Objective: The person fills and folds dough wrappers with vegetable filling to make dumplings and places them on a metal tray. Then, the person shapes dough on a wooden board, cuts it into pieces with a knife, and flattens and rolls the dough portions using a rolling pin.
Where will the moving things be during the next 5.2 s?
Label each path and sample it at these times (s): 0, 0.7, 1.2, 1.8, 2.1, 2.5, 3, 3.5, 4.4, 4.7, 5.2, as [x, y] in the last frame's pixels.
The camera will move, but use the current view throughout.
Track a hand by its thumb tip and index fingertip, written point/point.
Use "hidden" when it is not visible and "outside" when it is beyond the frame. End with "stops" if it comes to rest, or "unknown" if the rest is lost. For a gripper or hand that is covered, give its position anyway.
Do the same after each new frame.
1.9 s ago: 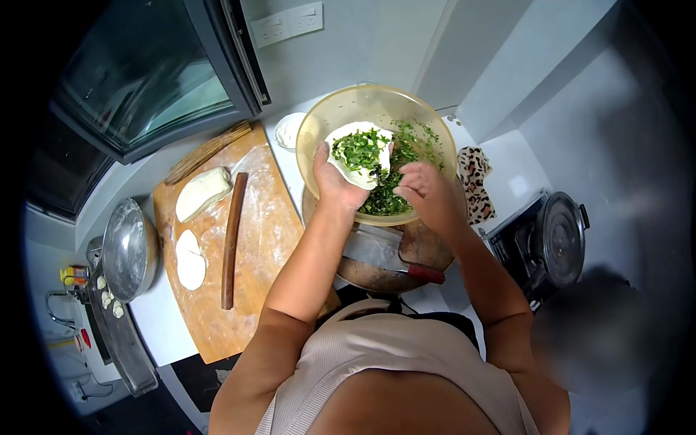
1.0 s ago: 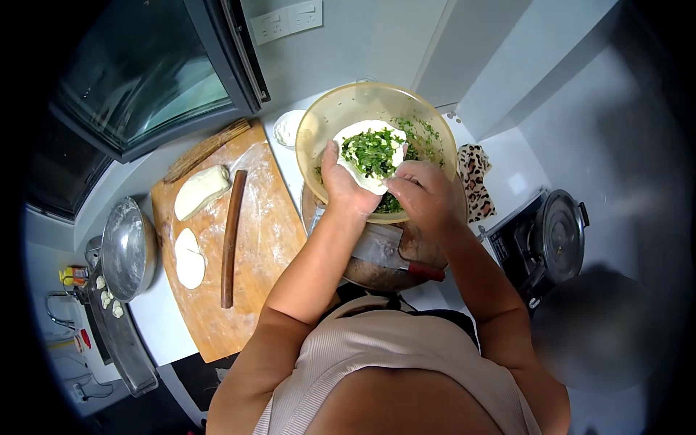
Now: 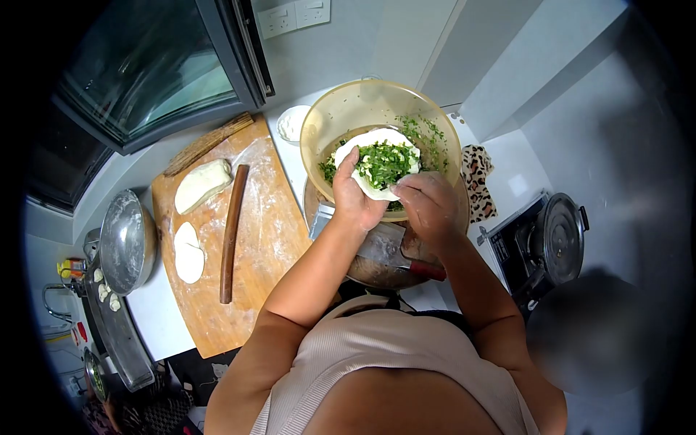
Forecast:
white dough wrapper (dumpling): [383, 163] [368, 166] [368, 160] [372, 161] [375, 152] [385, 148] [382, 152] [387, 158] [380, 155] [379, 154] [374, 149]
left hand: [354, 147]/[379, 136] [355, 149]/[380, 144] [368, 167]/[380, 138] [400, 174]/[385, 139] [380, 154]/[372, 129] [391, 149]/[375, 124] [398, 157]/[380, 130] [405, 167]/[389, 137] [399, 161]/[382, 134] [398, 163]/[384, 135] [393, 156]/[378, 131]
right hand: [404, 195]/[397, 187] [395, 161]/[392, 151] [389, 151]/[390, 137] [394, 150]/[395, 142] [435, 140]/[431, 125] [415, 164]/[428, 141] [420, 167]/[425, 150] [429, 155]/[431, 146] [415, 152]/[417, 142] [410, 147]/[410, 140] [414, 148]/[412, 137]

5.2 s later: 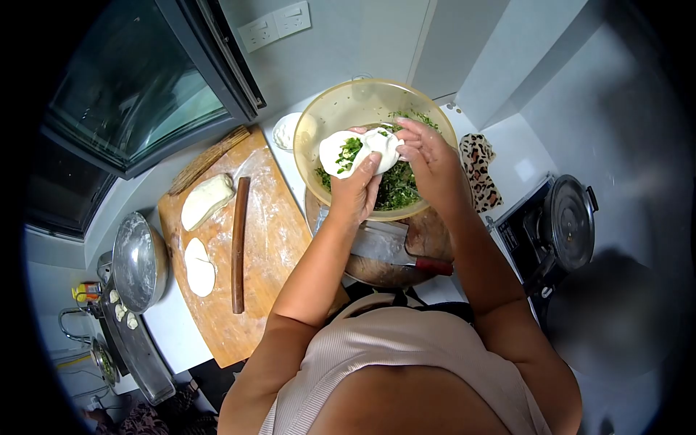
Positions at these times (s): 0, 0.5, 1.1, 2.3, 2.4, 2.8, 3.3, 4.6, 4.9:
white dough wrapper (dumpling): [360, 151] [367, 158] [375, 157] [383, 168] stops
left hand: [379, 156]/[363, 132] [391, 168]/[376, 138] [393, 163]/[374, 126] [378, 154]/[385, 137] [376, 157]/[386, 142] [372, 155]/[385, 142] [380, 153]/[385, 142] [373, 148]/[384, 143] [364, 140]/[383, 142]
right hand: [400, 146]/[397, 134] [398, 149]/[396, 138] [400, 151]/[397, 141] [382, 171]/[396, 153] [381, 170]/[393, 157] [386, 168]/[395, 158] [396, 159]/[392, 150] [385, 170]/[391, 150] [380, 171]/[387, 155]

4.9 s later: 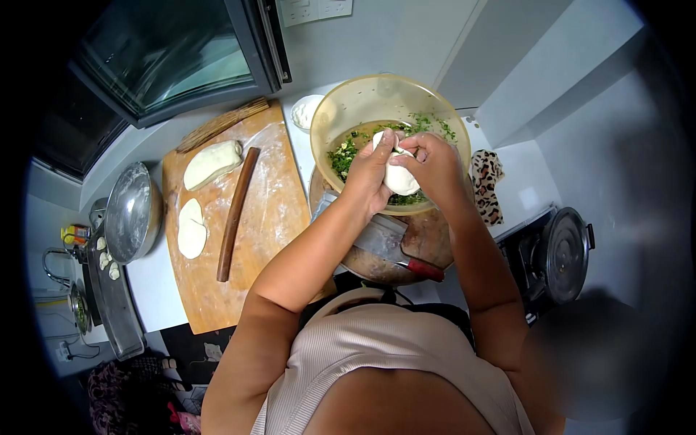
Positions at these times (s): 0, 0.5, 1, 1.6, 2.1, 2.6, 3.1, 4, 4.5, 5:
white dough wrapper (dumpling): [397, 164] [398, 163] [399, 164] [398, 166] [397, 172] [400, 173] [325, 237] [247, 276] stops
left hand: [384, 130]/[401, 136] [392, 144]/[403, 133] [387, 136]/[409, 138] [366, 127]/[405, 132] [360, 125]/[409, 137] [373, 145]/[396, 140] [331, 246]/[317, 199] [252, 286]/[238, 255] [252, 276]/[240, 258] [250, 285]/[231, 263]
right hand: [394, 163]/[404, 149] [397, 159]/[406, 149] [403, 150]/[404, 140] [403, 151]/[407, 141] [390, 149]/[393, 143] [423, 168]/[426, 134] [334, 230]/[324, 196] [254, 284]/[246, 257] [251, 274]/[243, 263] [254, 280]/[252, 261]

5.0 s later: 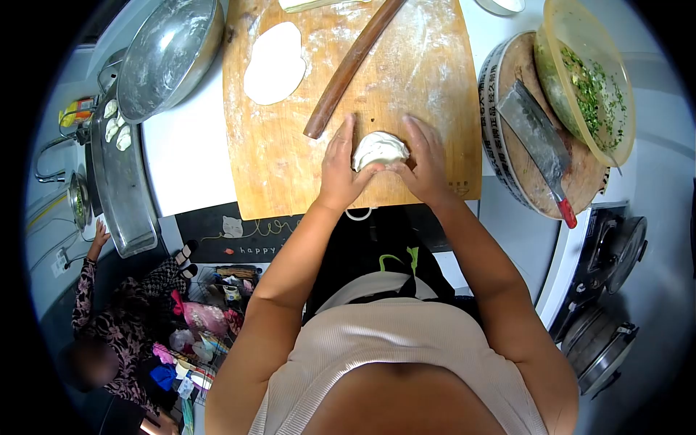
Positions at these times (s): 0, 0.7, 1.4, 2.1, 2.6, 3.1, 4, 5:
white dough wrapper (dumpling): [381, 150] [378, 152] [381, 153] [388, 156] [391, 156] [381, 154] [112, 201] [127, 167]
left hand: [384, 160]/[361, 121] [373, 169]/[354, 143] [363, 161]/[357, 154] [381, 153]/[378, 146] [385, 158]/[384, 144] [376, 177]/[353, 145] [116, 208]/[111, 188] [119, 173]/[114, 164]
right hand: [391, 155]/[400, 127] [379, 120]/[377, 114] [564, 100]/[571, 98] [393, 153]/[394, 140] [397, 159]/[396, 143] [393, 177]/[394, 125] [121, 208]/[109, 186] [136, 161]/[136, 156]

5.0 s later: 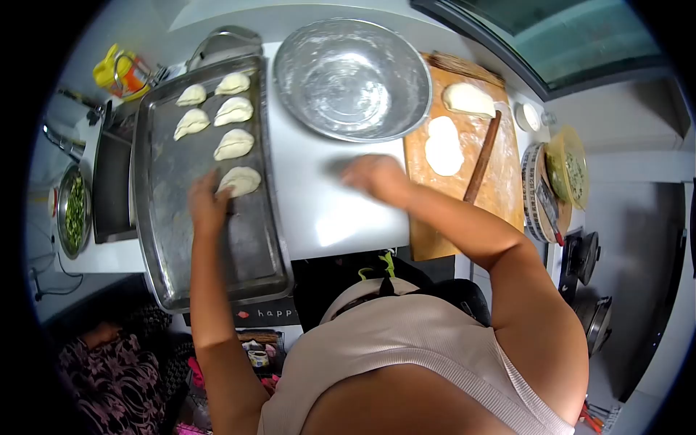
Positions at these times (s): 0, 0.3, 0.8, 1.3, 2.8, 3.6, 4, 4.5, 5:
white dough wrapper (dumpling): [444, 153] [442, 154] [481, 154] [537, 191] [569, 187] [584, 174] [571, 166] [570, 168] [577, 175]
metal spoon: hidden hidden hidden hidden [570, 177] [602, 185] [573, 181] [570, 186] [600, 181]
left hand: [223, 187]/[214, 171] [346, 203]/[358, 188] [433, 175]/[427, 165] [539, 178]/[550, 175] [575, 177]/[572, 175] [585, 164]/[588, 163] [574, 156]/[575, 154] [574, 158]/[574, 156] [580, 163]/[581, 163]
right hand: [348, 180]/[346, 175] [443, 151]/[455, 135] [484, 163]/[484, 152] [587, 187]/[586, 185] [571, 177]/[567, 176] [600, 196]/[602, 189] [575, 189]/[573, 186] [571, 189]/[567, 185] [601, 186]/[598, 182]

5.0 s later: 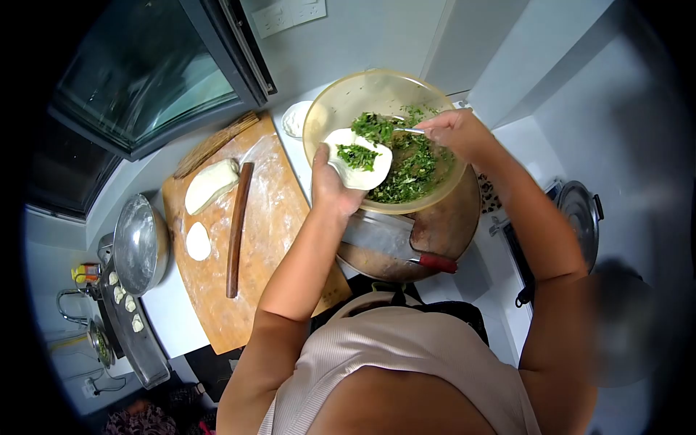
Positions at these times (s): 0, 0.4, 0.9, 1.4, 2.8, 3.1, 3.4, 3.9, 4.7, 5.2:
white dough wrapper (dumpling): [358, 159] [377, 137] [371, 144] [365, 144] [382, 144] [384, 146] [394, 146] [390, 125] [392, 126] [394, 130]
metal spoon: [405, 129] [401, 144] [413, 130] hidden [407, 202] stops
left hand: [325, 145]/[353, 132] [344, 124]/[373, 109] [339, 128]/[369, 117] [338, 122]/[369, 118] [380, 124]/[395, 128] [383, 122]/[399, 126] [406, 137]/[413, 133] [398, 111]/[405, 102] [401, 115]/[408, 103] [404, 122]/[414, 108]
right hand: [427, 132]/[415, 130] [425, 172]/[409, 150] [438, 163]/[426, 143] [408, 198]/[415, 201] [391, 129]/[393, 123] [389, 131]/[389, 123] [393, 120]/[388, 110] [416, 124]/[417, 112] [422, 121]/[426, 106] [420, 124]/[420, 113]

